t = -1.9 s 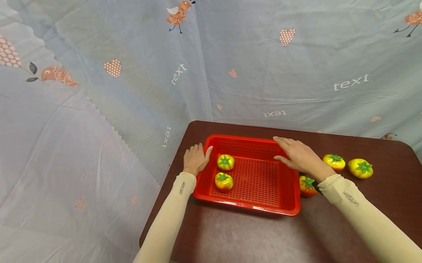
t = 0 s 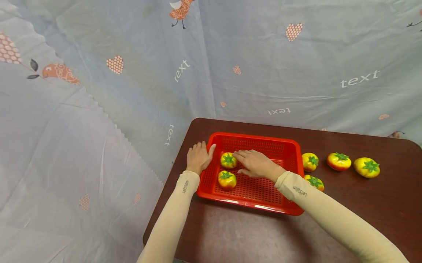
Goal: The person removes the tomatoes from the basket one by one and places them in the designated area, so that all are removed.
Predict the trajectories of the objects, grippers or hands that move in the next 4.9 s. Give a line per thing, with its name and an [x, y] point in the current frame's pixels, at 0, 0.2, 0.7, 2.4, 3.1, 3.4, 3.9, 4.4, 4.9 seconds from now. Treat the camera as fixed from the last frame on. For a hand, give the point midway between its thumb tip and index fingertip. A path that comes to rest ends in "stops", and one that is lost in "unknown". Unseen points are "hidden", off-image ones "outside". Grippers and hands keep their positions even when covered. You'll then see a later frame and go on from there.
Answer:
yellow-red tomato with green stem: [227, 180] [227, 180] [227, 180] [227, 182] [229, 172] [231, 168] [237, 163] [248, 159] [257, 156]
right hand: [227, 163] [224, 167] [218, 172] [216, 180] [218, 171] [221, 167] [227, 162] [238, 158] [246, 156]

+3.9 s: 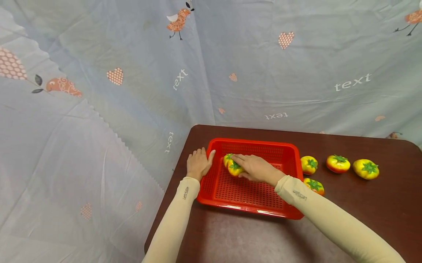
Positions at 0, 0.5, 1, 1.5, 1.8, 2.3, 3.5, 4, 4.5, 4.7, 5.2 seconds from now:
yellow-red tomato with green stem: [236, 167] [247, 163] [255, 160] [264, 161] [268, 158] [274, 158] [304, 147] [329, 142] [337, 151] [338, 160] [342, 178]
right hand: [226, 166] [237, 163] [245, 161] [253, 161] [258, 159] [263, 157] [292, 148] [318, 142] [327, 152] [328, 160] [330, 179]

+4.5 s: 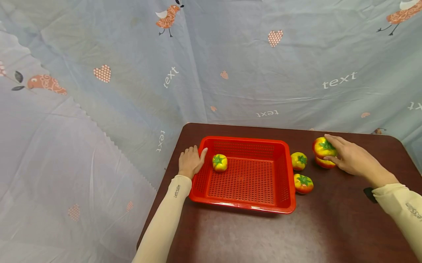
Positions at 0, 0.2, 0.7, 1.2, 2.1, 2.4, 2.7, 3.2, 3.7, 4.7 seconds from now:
yellow-red tomato with green stem: [325, 147] [326, 156] [330, 174] [326, 180] stops
right hand: [315, 148] [316, 156] [318, 174] [315, 180] [314, 180] [314, 179] [313, 179] [314, 179] [314, 179] [314, 166]

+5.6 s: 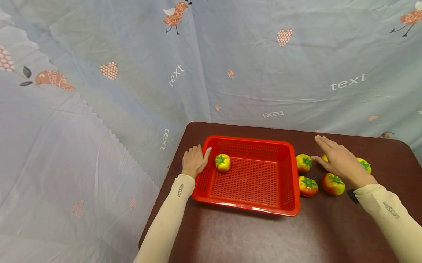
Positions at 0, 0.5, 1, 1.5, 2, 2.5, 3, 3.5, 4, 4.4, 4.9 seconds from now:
right hand: [303, 149] [285, 143] [268, 143] [254, 145] [239, 147] [222, 153] [219, 157] [215, 161] [213, 161] [213, 162] [217, 159]

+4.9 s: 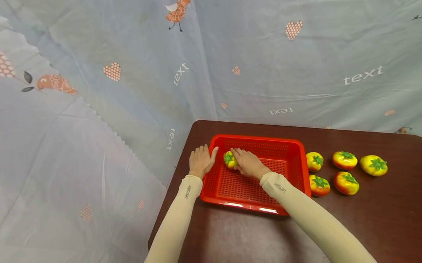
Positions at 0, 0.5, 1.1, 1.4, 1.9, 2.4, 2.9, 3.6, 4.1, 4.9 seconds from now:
yellow-red tomato with green stem: [231, 160] [236, 155] [245, 151] [254, 149] [264, 146] [273, 143] [287, 140] [308, 138] [321, 137] [345, 146]
right hand: [224, 158] [228, 153] [237, 149] [245, 148] [255, 144] [264, 142] [278, 139] [298, 138] [312, 137] [337, 146]

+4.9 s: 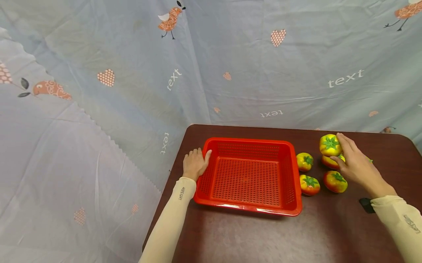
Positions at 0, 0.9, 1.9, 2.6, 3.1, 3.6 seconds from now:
yellow-red tomato with green stem: [330, 145] [355, 176] [360, 186] stops
right hand: [323, 146] [347, 174] [353, 182] stops

